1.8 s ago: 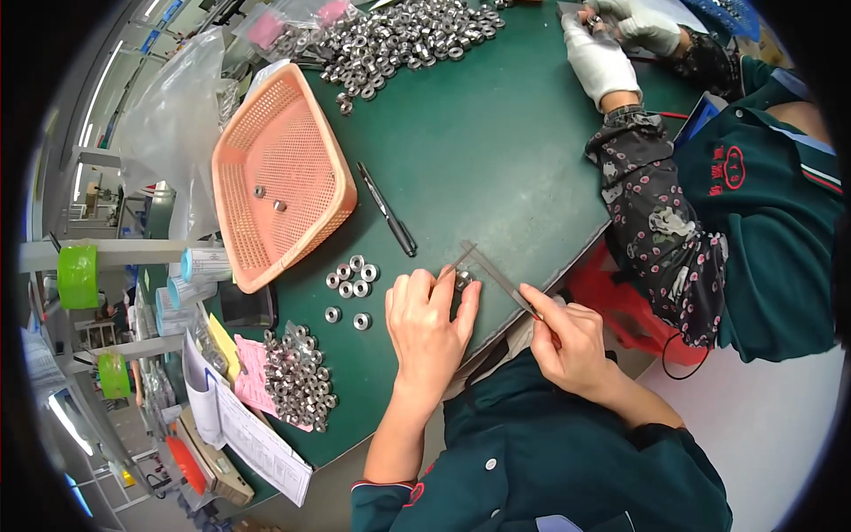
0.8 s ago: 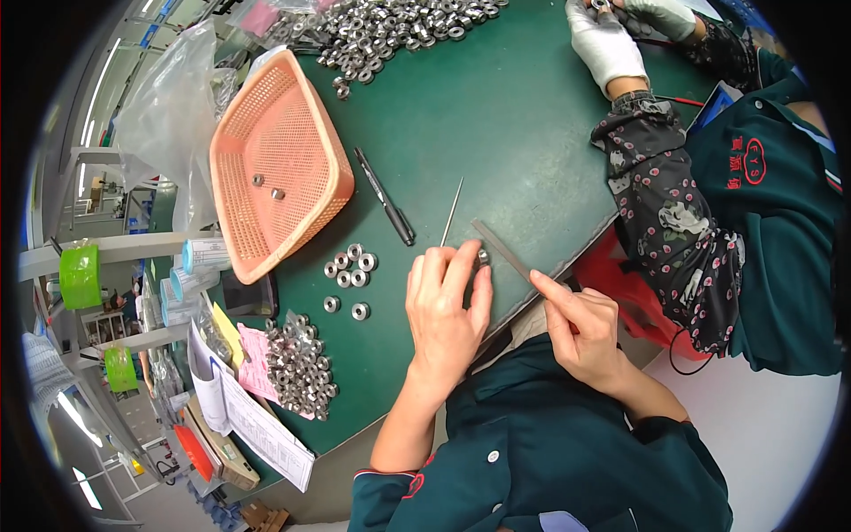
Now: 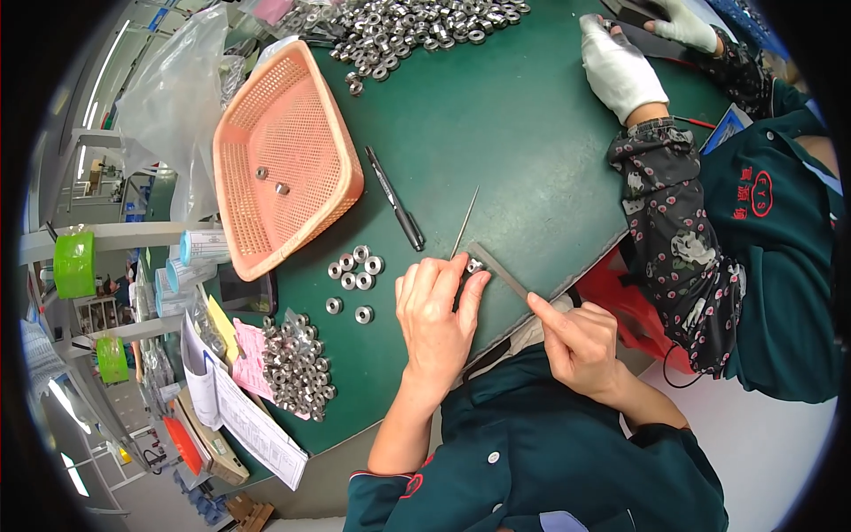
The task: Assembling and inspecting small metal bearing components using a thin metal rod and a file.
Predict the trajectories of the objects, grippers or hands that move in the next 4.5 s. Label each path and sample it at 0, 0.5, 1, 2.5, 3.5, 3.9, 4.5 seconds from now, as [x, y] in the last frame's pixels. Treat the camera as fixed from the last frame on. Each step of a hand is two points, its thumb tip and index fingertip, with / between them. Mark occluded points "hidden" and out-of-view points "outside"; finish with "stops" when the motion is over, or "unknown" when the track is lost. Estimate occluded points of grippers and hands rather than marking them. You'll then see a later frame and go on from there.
flat file with red handle: [521, 291] [533, 305] [524, 274] [522, 300] [508, 286] [512, 294] [491, 276]
small metal bearing ring: [475, 266] [478, 266] [486, 271] [482, 272] [481, 271] [481, 273] [484, 331]
left hand: [479, 280]/[461, 260] [481, 278]/[466, 262] [491, 282]/[472, 269] [486, 281]/[469, 269] [484, 279]/[472, 267] [484, 281]/[471, 269] [486, 340]/[474, 317]
right hand: [549, 320]/[530, 296] [560, 335]/[540, 308] [547, 314]/[529, 283] [550, 325]/[528, 304] [534, 318]/[514, 291] [536, 326]/[520, 298] [504, 321]/[507, 317]

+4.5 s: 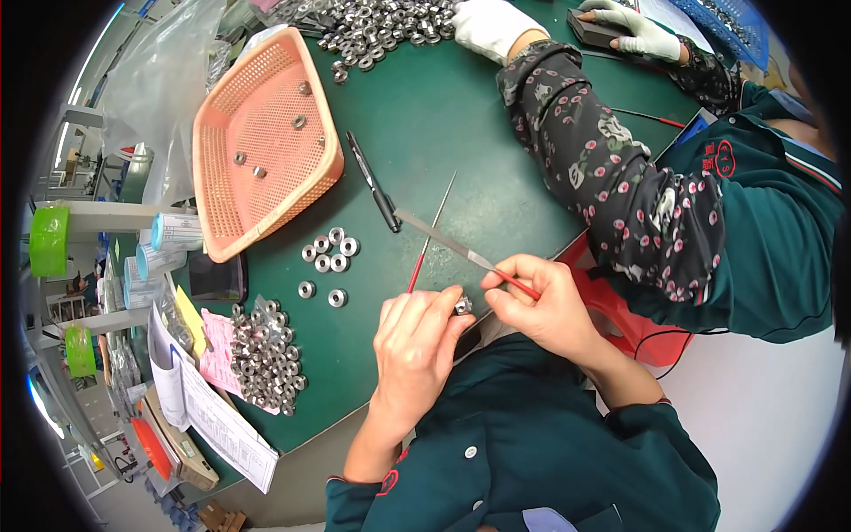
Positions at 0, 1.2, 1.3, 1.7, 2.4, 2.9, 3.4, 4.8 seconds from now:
flat file with red handle: [468, 254] [477, 233] [472, 231] [474, 231] [480, 236] [482, 234] [489, 237] [479, 236]
small metal bearing ring: [463, 306] [426, 271] [422, 268] [415, 260] [276, 185] [311, 185] stops
left hand: [464, 318]/[453, 292] [417, 282]/[424, 253] [414, 278]/[419, 251] [402, 264]/[416, 246] [275, 187]/[265, 173] [373, 50]/[368, 47] [376, 64]/[370, 59] [372, 133]/[358, 112]
right hand: [482, 297]/[485, 295] [500, 262]/[481, 272] [499, 261]/[480, 271] [498, 263]/[483, 270] [503, 263]/[493, 262] [504, 262]/[497, 260] stops

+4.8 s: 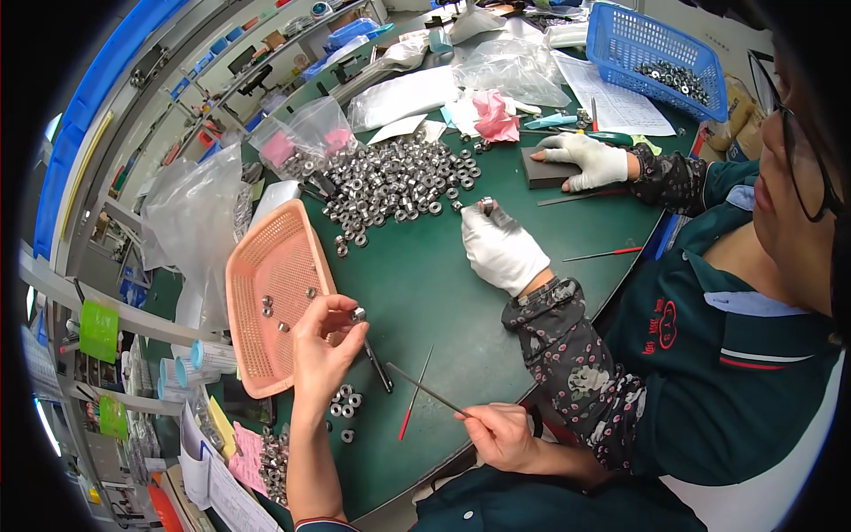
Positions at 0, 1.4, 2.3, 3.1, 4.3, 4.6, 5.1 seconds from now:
flat file with red handle: [444, 402] [464, 393] [453, 388] [440, 402] [440, 401] [439, 401] [432, 409]
small metal bearing ring: [359, 314] [391, 387] [378, 387] [380, 386] [372, 386] stops
left hand: [360, 327]/[348, 309] [391, 399]/[384, 378] [373, 400]/[369, 378] [373, 395]/[374, 372] [352, 389]/[372, 378] stops

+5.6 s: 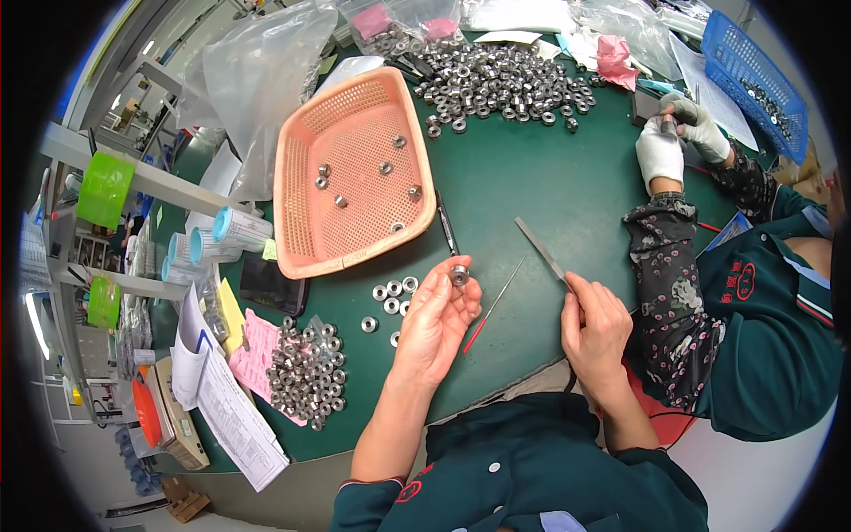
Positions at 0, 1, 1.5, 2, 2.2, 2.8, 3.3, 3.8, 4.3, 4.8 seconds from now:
flat file with red handle: [557, 270] [555, 277] [547, 283] [503, 261] [491, 262] [481, 281] [480, 279] [482, 282] [530, 277] [516, 277]
small metal bearing ring: [460, 275] [468, 276] [473, 279] [488, 289] [492, 290] [493, 303] [494, 300] [495, 303] [485, 292] [503, 298]
left hand: [439, 273]/[462, 262] [454, 280]/[466, 261] [463, 285]/[478, 265] [470, 282]/[490, 283] [480, 283]/[496, 284] [483, 300]/[491, 295] [491, 307]/[492, 295] [493, 310]/[496, 294] [495, 303]/[489, 277] [509, 312]/[504, 285]
right hand: [570, 297]/[569, 279] [570, 303]/[573, 297] [564, 310]/[566, 304] [522, 291]/[524, 291] [507, 287]/[506, 289] [504, 303]/[501, 304] [508, 304]/[506, 304] [506, 308]/[504, 307] [545, 297]/[545, 297] [529, 303]/[531, 302]

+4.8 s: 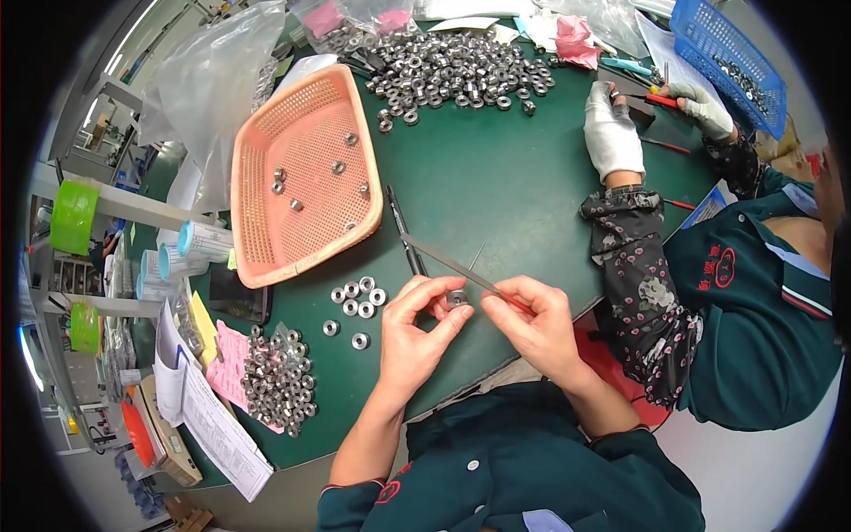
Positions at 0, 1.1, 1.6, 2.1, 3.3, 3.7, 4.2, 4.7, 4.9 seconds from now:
flat file with red handle: [469, 275] [495, 280] [511, 314] [514, 313] [497, 315] [488, 307] [481, 309] [476, 286] [471, 290]
small metal bearing ring: [457, 298] [452, 290] [440, 283] [439, 278] [450, 290] [467, 300] [463, 301] [478, 313] [480, 314]
left hand: [465, 312]/[457, 284] [451, 300]/[453, 274] [418, 283]/[441, 277] [422, 284]/[440, 275] [439, 293]/[441, 288] [455, 302]/[456, 296] [455, 303]/[453, 296] [470, 319]/[469, 304] [475, 324]/[473, 305]
right hand: [484, 301]/[488, 300] [521, 303]/[515, 301] [534, 332]/[530, 319] [537, 334]/[529, 312] [520, 344]/[507, 311] [513, 341]/[498, 307] [506, 341]/[491, 308] [492, 315]/[488, 311] [490, 318]/[485, 322]

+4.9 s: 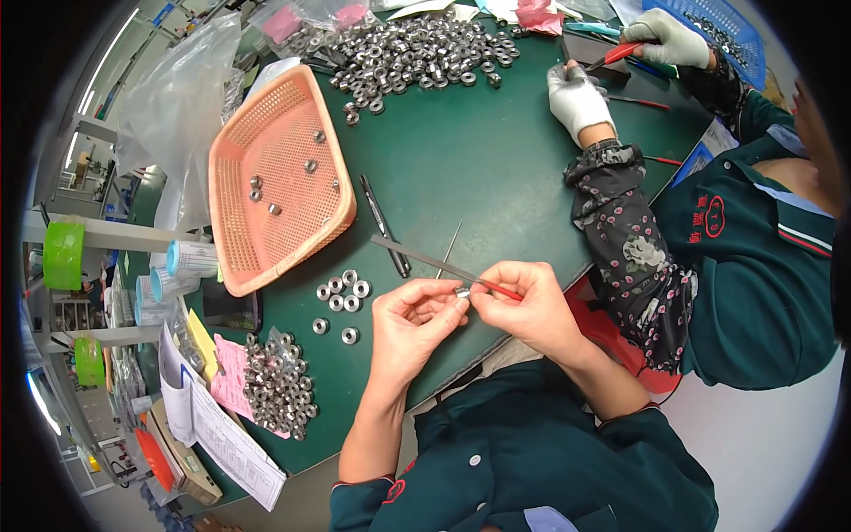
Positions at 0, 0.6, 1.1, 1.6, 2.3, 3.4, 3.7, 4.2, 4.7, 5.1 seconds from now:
flat file with red handle: [448, 269] [441, 269] [444, 264] [459, 252] [460, 284] [512, 234] stops
small metal bearing ring: [463, 293] [462, 294] [458, 290] [454, 284] [434, 277] [439, 271] [444, 278] [445, 282] [420, 274] [376, 296]
left hand: [458, 304]/[455, 284] [458, 303]/[456, 287] [454, 299]/[455, 281] [440, 290]/[450, 272] [428, 282]/[430, 275] [426, 277]/[432, 269] [433, 282]/[437, 275] [435, 285]/[439, 281] [407, 286]/[415, 260] [364, 308]/[376, 281]
right hand: [473, 296]/[468, 300] [469, 297]/[467, 301] [471, 296]/[465, 297] [480, 284]/[479, 285] [493, 312]/[471, 282] [527, 265]/[523, 243] [481, 299]/[457, 275] [483, 303]/[452, 277] [456, 293]/[444, 272] [432, 321]/[434, 316]

